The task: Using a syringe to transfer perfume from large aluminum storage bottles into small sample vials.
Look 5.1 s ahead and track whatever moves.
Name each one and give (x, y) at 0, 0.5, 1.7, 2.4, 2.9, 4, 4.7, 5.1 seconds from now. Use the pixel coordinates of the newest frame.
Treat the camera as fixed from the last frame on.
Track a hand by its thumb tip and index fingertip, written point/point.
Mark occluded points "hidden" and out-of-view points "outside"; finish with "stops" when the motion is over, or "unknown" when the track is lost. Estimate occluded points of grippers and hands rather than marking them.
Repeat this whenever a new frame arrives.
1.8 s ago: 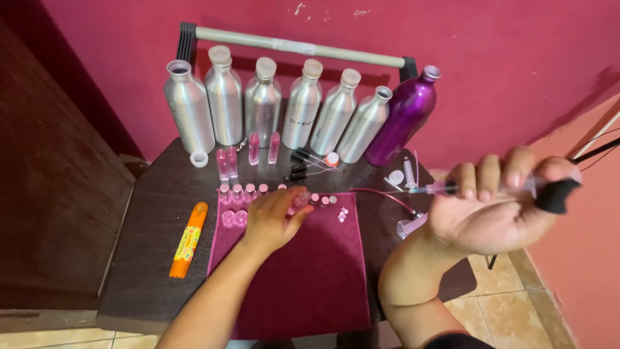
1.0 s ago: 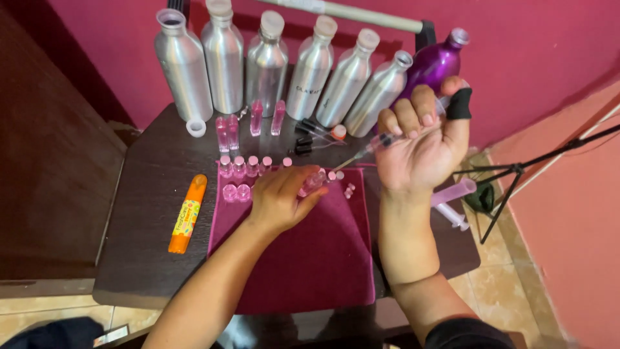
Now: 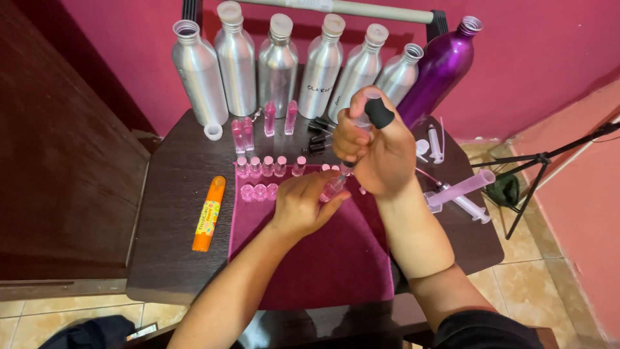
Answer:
clear plastic syringe with needle: (356, 141) (361, 138) (365, 133) (370, 139) (371, 137) (364, 136) (353, 172) (349, 175)
small clear glass vial: (333, 187) (331, 187) (322, 184) (326, 187) (327, 186) (328, 189) (341, 204) (343, 208)
left hand: (347, 194)/(336, 173) (345, 194)/(335, 174) (341, 189)/(326, 174) (342, 189)/(330, 173) (342, 189)/(332, 175) (343, 193)/(333, 176) (356, 209)/(342, 184) (353, 188)/(351, 182)
right hand: (374, 103)/(357, 114) (389, 95)/(364, 90) (393, 103)/(373, 98) (395, 111)/(384, 76) (409, 100)/(389, 72) (391, 98)/(369, 75) (357, 153)/(356, 149) (368, 144)/(342, 143)

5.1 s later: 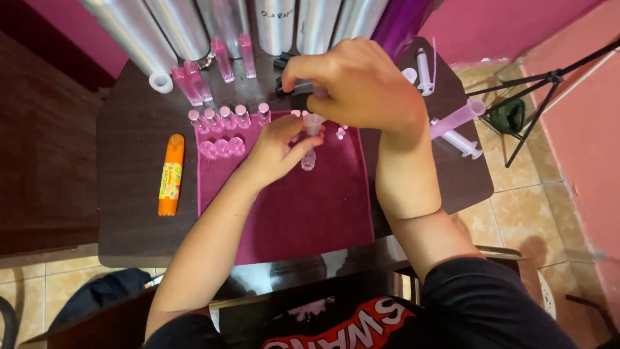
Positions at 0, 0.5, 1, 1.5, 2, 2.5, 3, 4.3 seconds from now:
clear plastic syringe with needle: (311, 126) (307, 124) (308, 124) (306, 124) (319, 133) (323, 136) (374, 108) (260, 103)
left hand: (321, 139)/(319, 133) (326, 125)/(330, 137) (326, 131)/(318, 133) (324, 126)/(330, 134) (330, 134)/(317, 140) (336, 135)/(317, 144) (312, 166)/(289, 118) (310, 164)/(293, 121)
right hand: (326, 88)/(293, 90) (315, 92)/(287, 90) (317, 87)/(283, 86) (317, 92)/(280, 85) (343, 97)/(297, 85) (352, 96)/(309, 81) (455, 74)/(416, 46) (242, 103)/(233, 109)

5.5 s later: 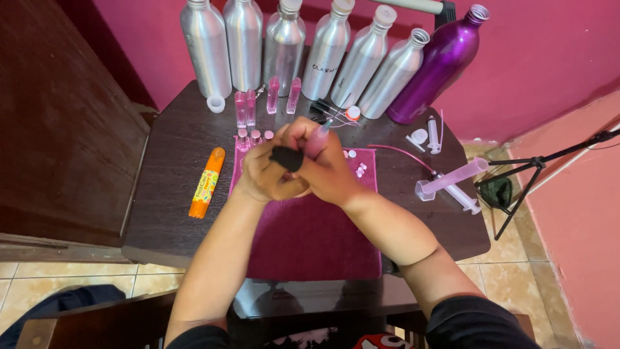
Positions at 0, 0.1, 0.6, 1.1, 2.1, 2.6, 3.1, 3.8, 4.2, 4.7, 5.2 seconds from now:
clear plastic syringe with needle: (311, 148) (313, 147) (310, 149) (309, 147) (313, 138) (301, 131) (300, 139) (312, 145) (310, 155) (312, 144) (303, 129)
left hand: (307, 166)/(299, 164) (307, 163)/(302, 166) (307, 171)/(300, 176) (304, 173)/(297, 163) (310, 174)/(301, 165) (298, 151)/(299, 132) (304, 156)/(299, 139) (311, 157)/(319, 140) (296, 156)/(328, 159) (303, 148)/(325, 140) (300, 139)/(311, 121)
right hand: (278, 154)/(295, 155) (284, 145)/(293, 158) (281, 143)/(291, 163) (282, 145)/(294, 166) (290, 140)/(293, 153) (284, 143)/(278, 108) (333, 112)/(367, 86) (334, 111)/(331, 109) (331, 119)/(325, 124) (329, 105)/(325, 112) (319, 91)/(313, 99)

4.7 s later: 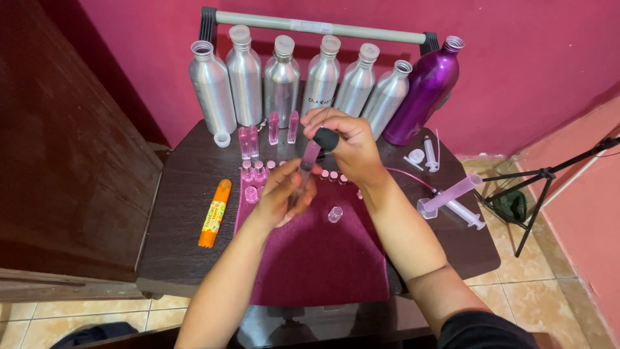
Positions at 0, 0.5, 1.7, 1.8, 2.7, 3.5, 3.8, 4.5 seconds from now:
clear plastic syringe with needle: (305, 170) (296, 156) (302, 159) (301, 153) (446, 108) (457, 131) (424, 136) (421, 136)
small clear glass vial: (335, 214) (335, 214) (335, 214) (335, 214) (335, 214) (328, 190) (331, 190) (333, 193)
left hand: (297, 173)/(318, 165) (295, 166)/(304, 149) (302, 168)/(311, 154) (298, 165)/(308, 151) (344, 222)/(329, 209) (332, 195)/(323, 186) stops
right hand: (315, 134)/(313, 140) (307, 122)/(302, 129) (313, 128)/(313, 133) (311, 125)/(307, 126) (466, 102)/(464, 83) (547, 117)/(483, 134) (497, 110)/(436, 122) (487, 108)/(439, 123)

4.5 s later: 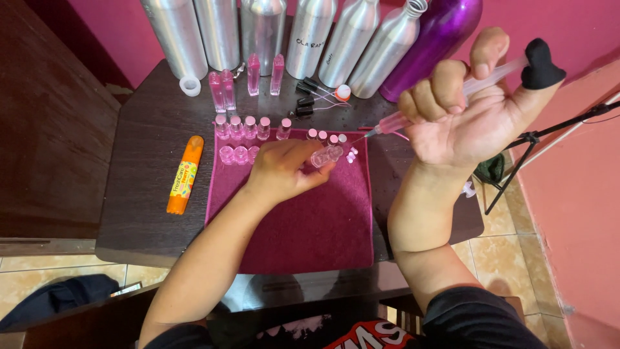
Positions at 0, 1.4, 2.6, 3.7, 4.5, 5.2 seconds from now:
clear plastic syringe with needle: (450, 97) (453, 100) (451, 100) (456, 101) (467, 73) (461, 89)
small clear glass vial: (325, 156) (326, 157) (327, 159) (326, 159) (315, 145) (330, 156)
right hand: (548, 64)/(479, 81) (549, 61)/(501, 63) (541, 65)/(501, 62) (551, 66)/(520, 38) (523, 53)/(532, 32) (504, 62)/(458, 69)

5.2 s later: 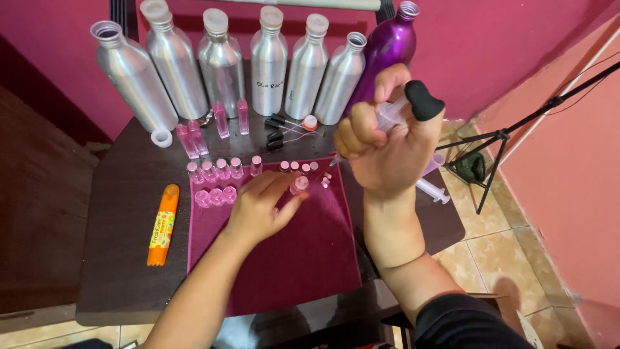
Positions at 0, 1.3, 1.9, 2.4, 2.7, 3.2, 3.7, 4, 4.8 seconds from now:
clear plastic syringe with needle: (386, 116) (396, 114) (456, 132) (330, 109) (257, 138) (205, 164) (210, 156) (193, 152) (212, 163)
small clear glass vial: (297, 186) (301, 189) (304, 224) stops
left hand: (305, 193)/(297, 178) (308, 195)/(300, 180) (299, 232)/(300, 219) (293, 188)/(280, 197) (270, 193)/(260, 160) (268, 194)/(232, 140) (252, 199)/(252, 158) (203, 169)/(227, 177) (294, 231)/(256, 164)
right hand: (416, 90)/(379, 101) (446, 107)/(405, 94) (495, 150)/(470, 107) (339, 169)/(329, 161) (277, 164)/(266, 175) (267, 180)/(238, 190) (265, 200)/(240, 190) (254, 206)/(229, 197) (267, 186)/(246, 194)

